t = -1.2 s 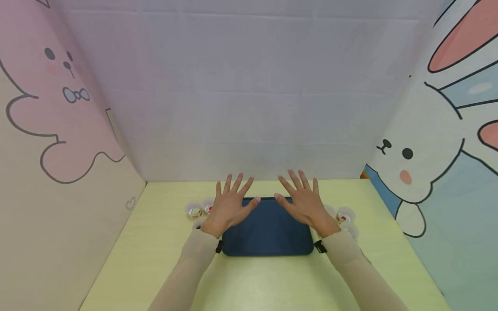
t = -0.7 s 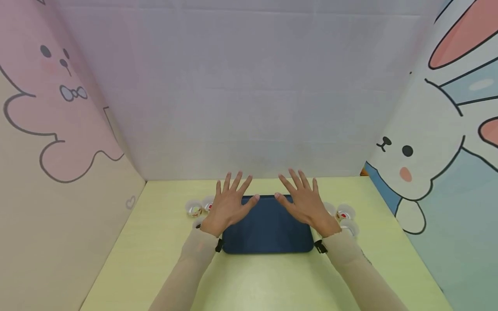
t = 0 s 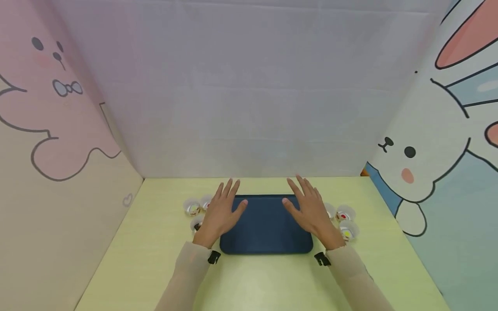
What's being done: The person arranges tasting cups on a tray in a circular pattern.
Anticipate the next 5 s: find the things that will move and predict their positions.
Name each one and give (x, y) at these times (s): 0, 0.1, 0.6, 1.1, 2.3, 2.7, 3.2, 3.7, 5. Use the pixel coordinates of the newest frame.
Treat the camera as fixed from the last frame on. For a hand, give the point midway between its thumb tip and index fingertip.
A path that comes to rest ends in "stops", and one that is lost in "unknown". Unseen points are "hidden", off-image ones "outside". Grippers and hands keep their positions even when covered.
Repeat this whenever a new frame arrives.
left hand: (242, 192) (240, 194) (233, 203) (228, 210) (224, 222) (224, 224) (221, 226) stops
right hand: (285, 191) (287, 192) (300, 199) (308, 207) (327, 223) (330, 228) (327, 227) (324, 226) (320, 228)

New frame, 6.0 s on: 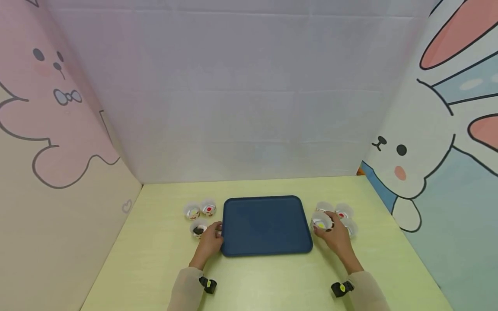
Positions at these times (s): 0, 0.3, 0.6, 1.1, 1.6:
small white cup with yellow contents: hidden (318, 215) (315, 210) (305, 203) (289, 199)

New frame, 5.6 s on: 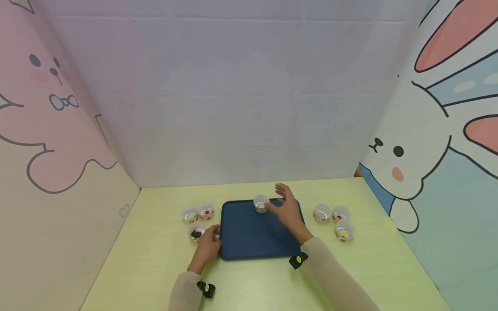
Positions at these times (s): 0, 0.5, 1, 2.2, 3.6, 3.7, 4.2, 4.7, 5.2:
right hand: (270, 194) (282, 195) (301, 201) (341, 215) (343, 227) stops

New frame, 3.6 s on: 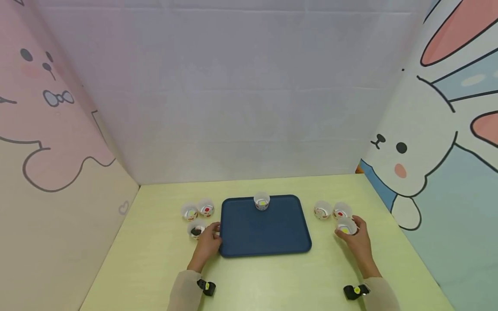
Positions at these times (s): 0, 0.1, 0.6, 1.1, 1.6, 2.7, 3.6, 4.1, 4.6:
small white cup with yellow contents: (346, 227) (347, 227) (346, 227) (345, 228) (346, 228) (344, 227) (329, 214) (319, 208) (306, 205)
right hand: (344, 224) (343, 225) (343, 225) (344, 227) (343, 226) (340, 225) (326, 211) (314, 204) (301, 203)

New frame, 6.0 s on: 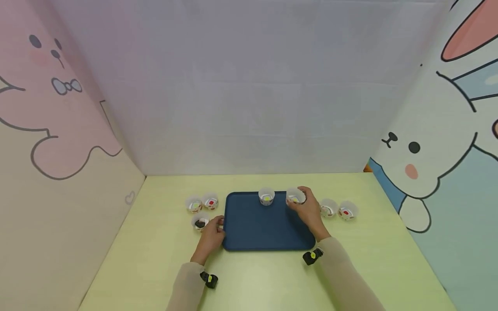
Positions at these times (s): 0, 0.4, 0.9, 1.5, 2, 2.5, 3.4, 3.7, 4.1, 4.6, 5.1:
small white cup with yellow contents: (295, 197) (291, 198) (286, 200) (283, 203) stops
right hand: (292, 195) (288, 197) (283, 198) (280, 200) (278, 201) (279, 200) (291, 191) (299, 190) (312, 192) (331, 194) (343, 198)

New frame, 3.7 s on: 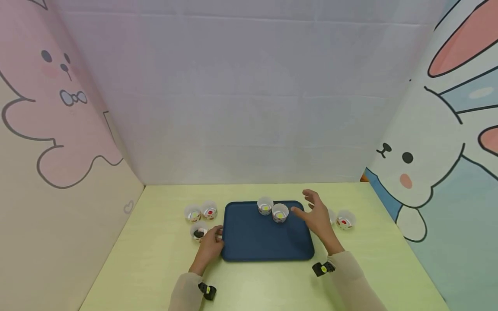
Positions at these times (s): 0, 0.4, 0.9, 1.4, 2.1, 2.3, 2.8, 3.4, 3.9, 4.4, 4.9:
small white cup with red contents: (345, 220) (345, 220) (345, 220) (345, 220) (345, 220) (345, 220) (347, 220) (347, 220) (348, 220) (353, 216) (350, 210)
right hand: (297, 199) (310, 201) (328, 203) (341, 208) (349, 214) (347, 215) (343, 216) (343, 220) (345, 219) (349, 216) (345, 209)

